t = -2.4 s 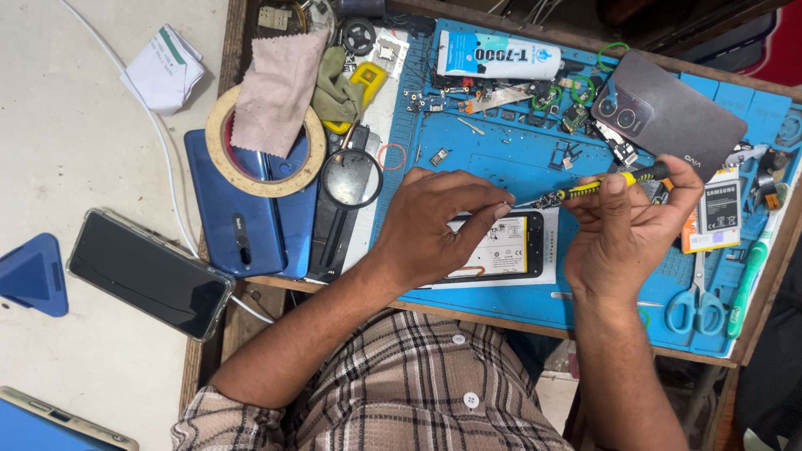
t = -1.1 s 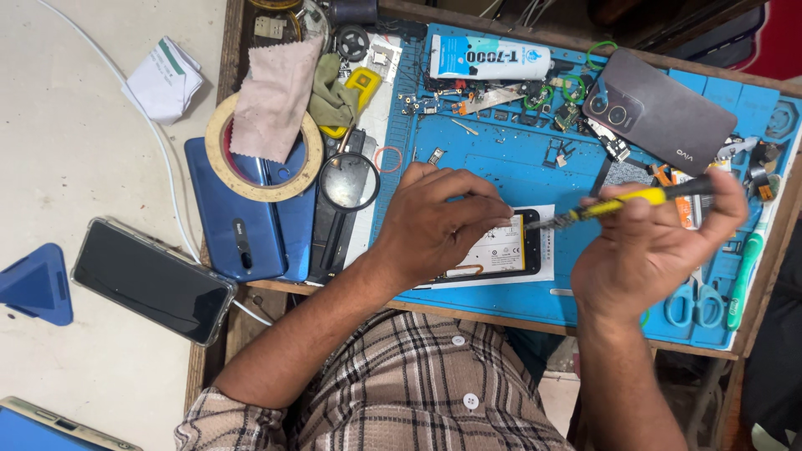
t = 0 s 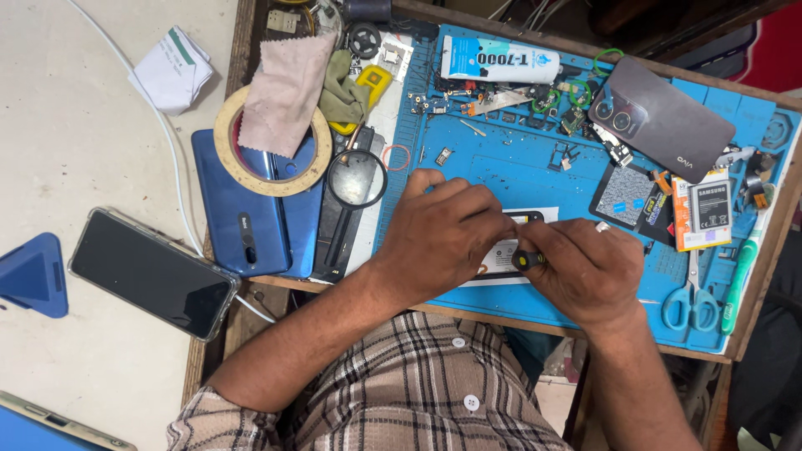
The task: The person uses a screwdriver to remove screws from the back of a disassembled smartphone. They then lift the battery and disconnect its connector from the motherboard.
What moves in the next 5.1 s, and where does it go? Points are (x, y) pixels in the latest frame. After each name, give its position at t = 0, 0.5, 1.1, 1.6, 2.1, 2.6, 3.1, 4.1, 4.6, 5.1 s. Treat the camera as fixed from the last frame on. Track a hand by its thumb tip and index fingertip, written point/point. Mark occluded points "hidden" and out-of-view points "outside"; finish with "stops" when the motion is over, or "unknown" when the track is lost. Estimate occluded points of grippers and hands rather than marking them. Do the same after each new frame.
yellow and black screwdriver: (525, 258) (561, 251) (558, 252) (539, 244) (576, 246) (558, 241) (553, 238) (548, 239) (574, 240) (690, 236)
left hand: (506, 232)/(505, 231) (508, 241)/(518, 235) (503, 227)/(512, 227) (504, 234)/(508, 238) (503, 233)/(519, 228) (502, 231)/(512, 229) (503, 233)/(510, 235) (503, 236)/(517, 229) (517, 234)/(532, 234) (525, 238)/(541, 230)
right hand: (526, 236)/(527, 229) (533, 231)/(541, 231) (530, 228)/(537, 223) (519, 232)/(528, 226) (542, 235)/(544, 228) (524, 233)/(532, 231) (526, 236)/(530, 233) (529, 233)/(532, 229) (546, 240)/(549, 241) (668, 233)/(665, 203)

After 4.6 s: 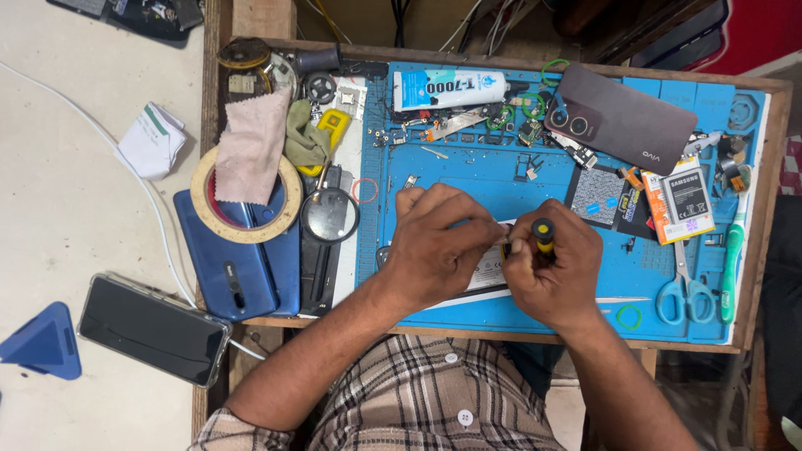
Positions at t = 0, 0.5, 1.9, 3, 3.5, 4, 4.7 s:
yellow and black screwdriver: (544, 238) (648, 221) (620, 251) (595, 260) (579, 260) (563, 251) (555, 244)
left hand: (487, 240)/(499, 238) (494, 242)/(505, 233) (504, 255)/(508, 241) (509, 300)/(503, 218) (510, 302)/(504, 220) (510, 300)/(499, 228) (513, 295)/(501, 230)
right hand: (517, 242)/(520, 242) (627, 220)/(619, 192) (593, 250)/(696, 258) (572, 262)/(651, 271) (551, 269)/(627, 272) (533, 270)/(612, 257) (544, 267)/(586, 237)

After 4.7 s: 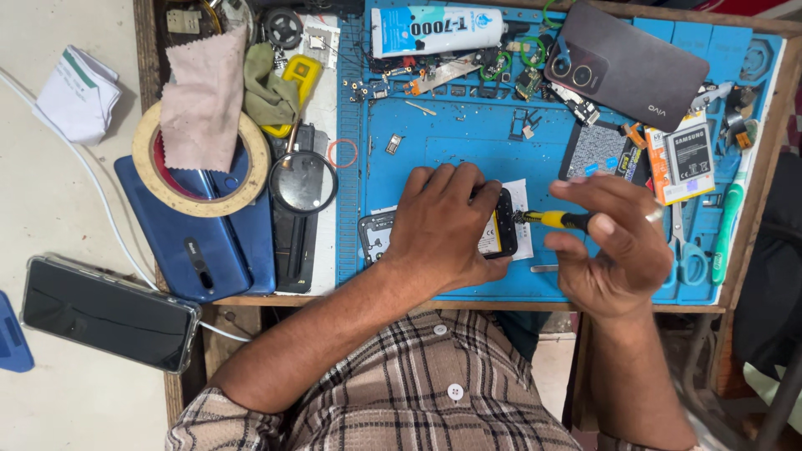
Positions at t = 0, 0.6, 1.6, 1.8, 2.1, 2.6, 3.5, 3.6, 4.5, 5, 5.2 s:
yellow and black screwdriver: (555, 219) (563, 220) (561, 220) (565, 221) (566, 222) (557, 226) (573, 222) (574, 222) (576, 229) (572, 230) (567, 235)
right hand: (540, 242)/(592, 213) (540, 233)/(605, 220) (542, 238)/(602, 213) (539, 234)/(606, 213) (544, 226)/(603, 212) (542, 246)/(592, 221) (547, 251)/(618, 221) (542, 249)/(620, 221) (547, 259)/(637, 233) (542, 259)/(628, 235) (571, 240)/(621, 233)

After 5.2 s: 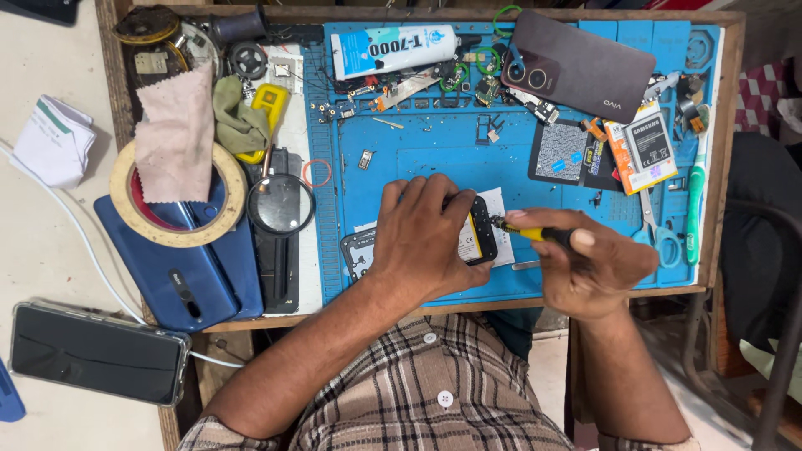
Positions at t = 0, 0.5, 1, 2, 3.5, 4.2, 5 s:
yellow and black screwdriver: (533, 232) (535, 226) (529, 227) (594, 188) (587, 195) (579, 209) (586, 208)
left hand: (484, 270)/(468, 201) (485, 270)/(467, 198) (484, 268)/(466, 202) (521, 239)/(515, 216) (542, 210)/(528, 221) (524, 222)/(532, 220) (534, 225)/(536, 220)
right hand: (539, 235)/(580, 225) (511, 256)/(590, 228) (526, 238)/(566, 218) (620, 189)/(661, 165) (597, 202)/(641, 173) (573, 217)/(642, 191) (586, 217)/(646, 190)

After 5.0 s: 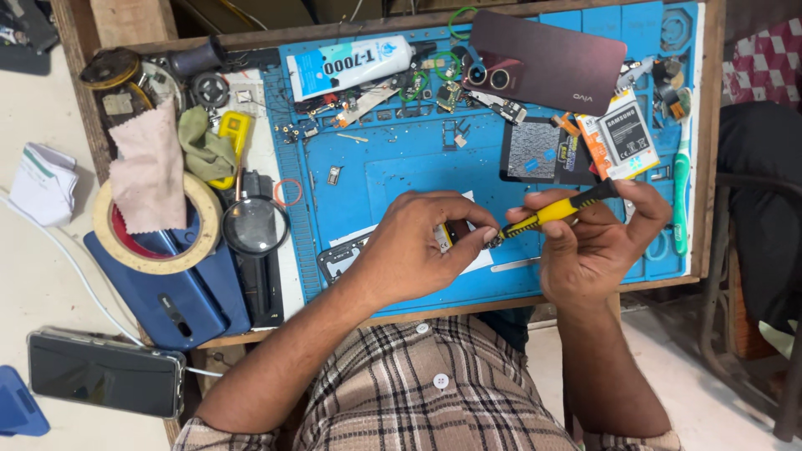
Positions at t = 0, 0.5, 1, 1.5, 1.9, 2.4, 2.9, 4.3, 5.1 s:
yellow and black screwdriver: (551, 213) (548, 210) (558, 210) (600, 206) (597, 203) (589, 208) (582, 210) (570, 217) (542, 198)
left hand: (491, 236)/(496, 230) (491, 241)/(489, 233) (486, 233)/(492, 225) (488, 227)/(491, 223) (489, 226)/(496, 222) (492, 225)/(491, 222) (500, 242)/(508, 218) (473, 236)/(471, 224) (443, 232)/(442, 219)
right hand: (551, 222)/(612, 190) (545, 221)/(606, 190) (560, 219)/(625, 188) (607, 214)/(681, 192) (606, 206)/(679, 187) (597, 219)/(667, 188) (587, 221)/(653, 192) (569, 221)/(642, 207) (543, 194)/(592, 156)

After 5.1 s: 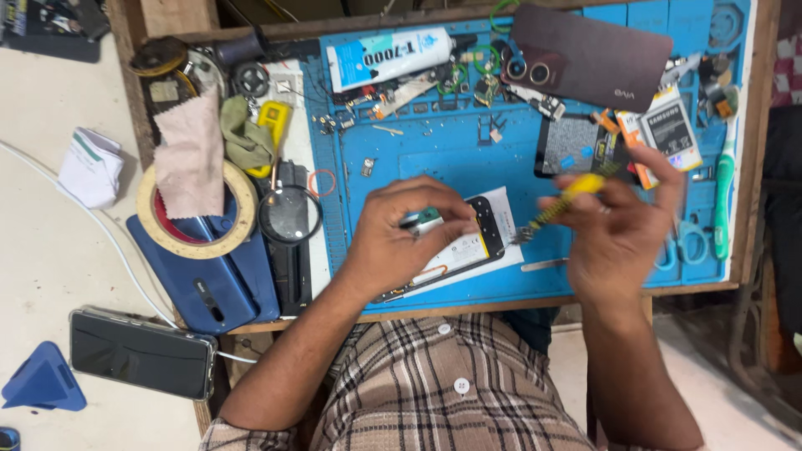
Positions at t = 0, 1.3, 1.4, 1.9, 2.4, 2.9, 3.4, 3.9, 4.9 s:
yellow and black screwdriver: (571, 195) (605, 238) (596, 229) (554, 229) (528, 240) (510, 225) (507, 221) (514, 223) (514, 230)
left hand: (469, 228)/(469, 214) (485, 265)/(489, 201) (480, 282)/(477, 191) (478, 280)/(462, 198) (479, 275)/(463, 198) (474, 271)/(461, 205) (476, 272)/(461, 205) (475, 270)/(462, 202) (480, 270)/(464, 195)
right hand: (573, 192)/(627, 154) (590, 244)/(682, 250) (585, 236)/(677, 240) (548, 235)/(613, 238) (505, 258)/(570, 251) (491, 256)/(535, 222) (492, 251)/(536, 219) (500, 238)/(542, 213) (503, 239)/(537, 226)

